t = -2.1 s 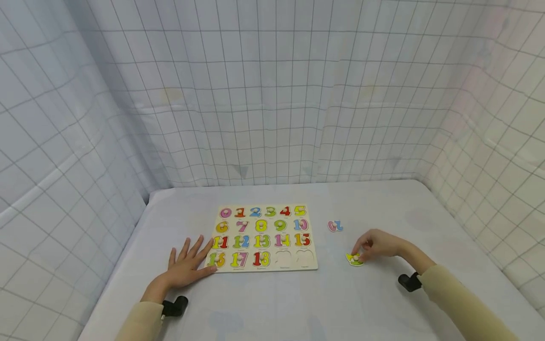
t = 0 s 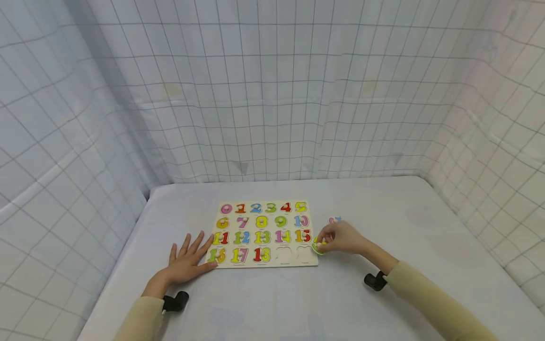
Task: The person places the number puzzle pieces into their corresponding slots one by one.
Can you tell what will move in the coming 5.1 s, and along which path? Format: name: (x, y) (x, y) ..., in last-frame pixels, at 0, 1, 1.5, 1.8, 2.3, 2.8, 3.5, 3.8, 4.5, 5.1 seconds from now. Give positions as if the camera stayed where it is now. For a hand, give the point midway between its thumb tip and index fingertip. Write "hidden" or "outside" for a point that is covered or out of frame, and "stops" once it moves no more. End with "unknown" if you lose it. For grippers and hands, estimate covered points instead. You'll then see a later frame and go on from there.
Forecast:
yellow-green number 19 puzzle piece: (319, 247) (286, 253) stops
blue-pink number 20 puzzle piece: (335, 221) (335, 221) (335, 221) (335, 221) hidden hidden hidden (334, 223) (333, 225) (307, 245)
right hand: (310, 248) (275, 255) (274, 254) (274, 255) (306, 221) (327, 222) (327, 222) (328, 223) (325, 226) (301, 245)

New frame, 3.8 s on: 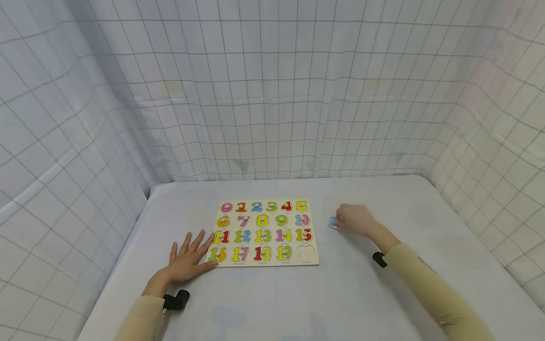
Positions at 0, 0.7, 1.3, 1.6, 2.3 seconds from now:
blue-pink number 20 puzzle piece: (336, 223) (335, 224) (309, 245) (305, 250) (304, 252)
right hand: (329, 223) (326, 225) (303, 244) (300, 251) (299, 252)

